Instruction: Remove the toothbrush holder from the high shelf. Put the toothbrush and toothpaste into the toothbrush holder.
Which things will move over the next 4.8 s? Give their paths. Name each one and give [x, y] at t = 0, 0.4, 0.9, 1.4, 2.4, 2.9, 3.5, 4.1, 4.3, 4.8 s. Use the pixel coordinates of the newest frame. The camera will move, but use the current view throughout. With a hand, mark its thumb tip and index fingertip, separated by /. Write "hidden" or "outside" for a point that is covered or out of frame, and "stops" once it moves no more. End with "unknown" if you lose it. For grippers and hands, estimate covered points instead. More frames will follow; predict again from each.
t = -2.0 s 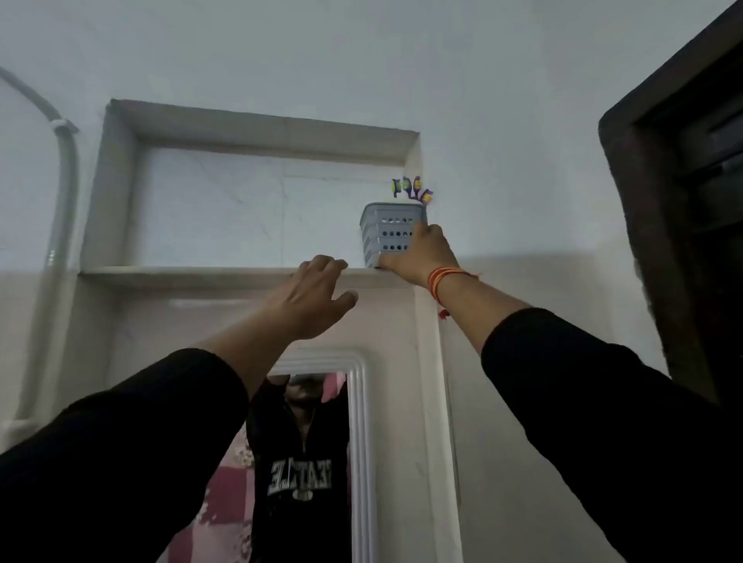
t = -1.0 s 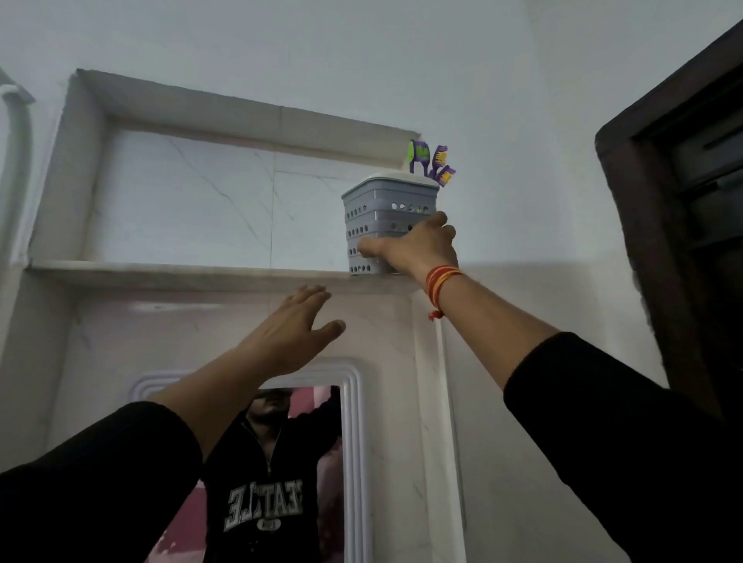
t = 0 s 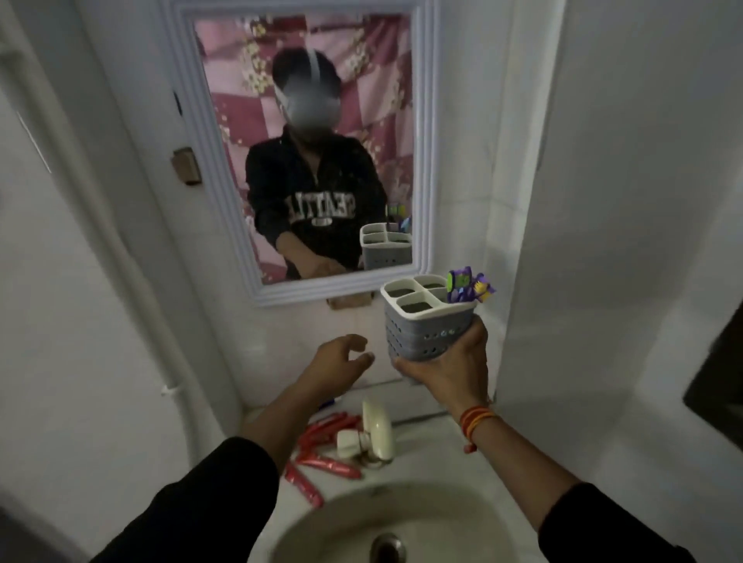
grey perforated toothbrush holder with brushes: [427, 322] [430, 382] [426, 392] [426, 408] [431, 433] stops
small red toothpaste tube: hidden hidden hidden [381, 363] [425, 389] [447, 403] [445, 401] [445, 399] hidden hidden
red Colgate toothpaste tube: [329, 433] [329, 433] [329, 433] [329, 433] [329, 433] [329, 433] [341, 430] [419, 355] [431, 385] [437, 394]
left hand: [372, 354]/[366, 344] [354, 412]/[354, 405] [356, 418]/[352, 417] [393, 362]/[385, 364] [436, 395]/[433, 387] [375, 385]/[373, 383] [346, 421]/[339, 418] [419, 334]/[419, 325] [431, 357]/[425, 347] [444, 373]/[429, 382]
right hand: [392, 362]/[459, 314] [405, 423]/[456, 381] [401, 432]/[452, 400] [399, 451]/[452, 415] [405, 470]/[455, 429] [408, 470]/[452, 433] [409, 468]/[449, 434] [407, 470]/[453, 429] stops

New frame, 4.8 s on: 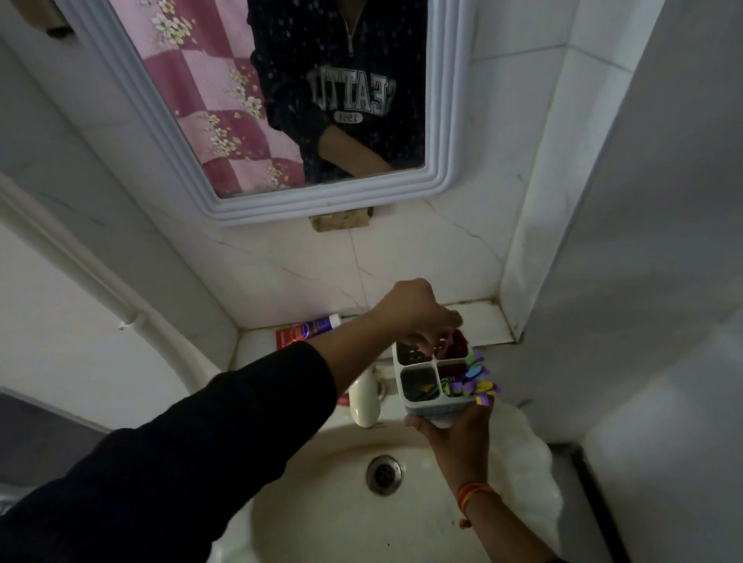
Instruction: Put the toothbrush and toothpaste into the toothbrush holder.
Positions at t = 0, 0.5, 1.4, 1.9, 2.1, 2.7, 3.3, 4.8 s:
small red toothpaste tube: [320, 348] [324, 347] [392, 343] [399, 378] [402, 386] [398, 384] [398, 384] hidden
small red toothpaste tube: [326, 397] [326, 397] [326, 397] [326, 397] [326, 397] [332, 400] [321, 385] [399, 355]
left hand: [456, 320]/[435, 328] [329, 348]/[327, 337] [411, 334]/[400, 310] [401, 358]/[402, 346] [384, 317]/[393, 317] [309, 398]/[318, 376] [308, 403]/[318, 375] [400, 349]/[403, 337]
right hand: [404, 419]/[464, 376] [407, 417]/[442, 383] [416, 420]/[440, 383] [412, 416]/[434, 397] [413, 420]/[439, 380] [408, 418]/[438, 387] stops

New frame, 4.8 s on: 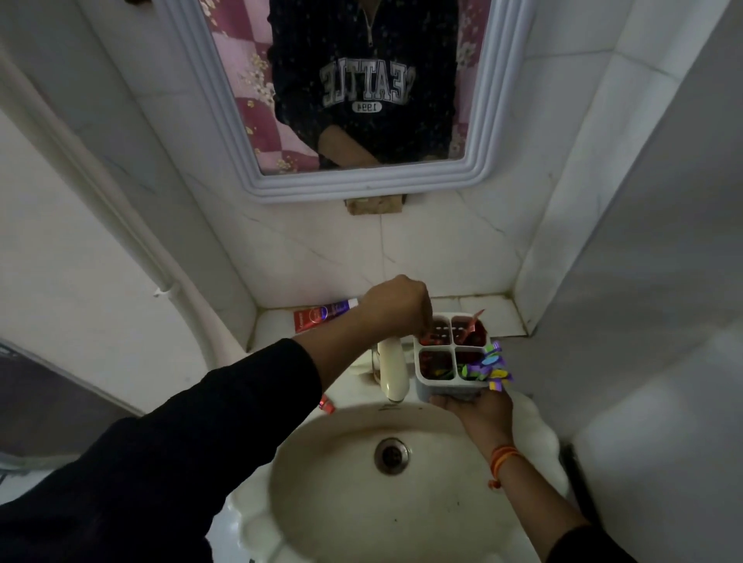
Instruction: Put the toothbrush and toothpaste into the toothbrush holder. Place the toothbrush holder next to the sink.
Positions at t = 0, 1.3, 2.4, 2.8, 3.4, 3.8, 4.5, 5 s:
small red toothpaste tube: [325, 404] [357, 295] hidden hidden hidden hidden hidden hidden
red and purple toothpaste tube with white cap: [324, 313] hidden [328, 311] [330, 312] [382, 274] [450, 320] [444, 363] [436, 365]
left hand: [425, 332]/[427, 321] [355, 281]/[355, 271] [347, 330]/[353, 309] [327, 324]/[326, 308] [375, 274]/[376, 252] [446, 308]/[450, 307] [437, 337]/[431, 333] [461, 305]/[428, 326]

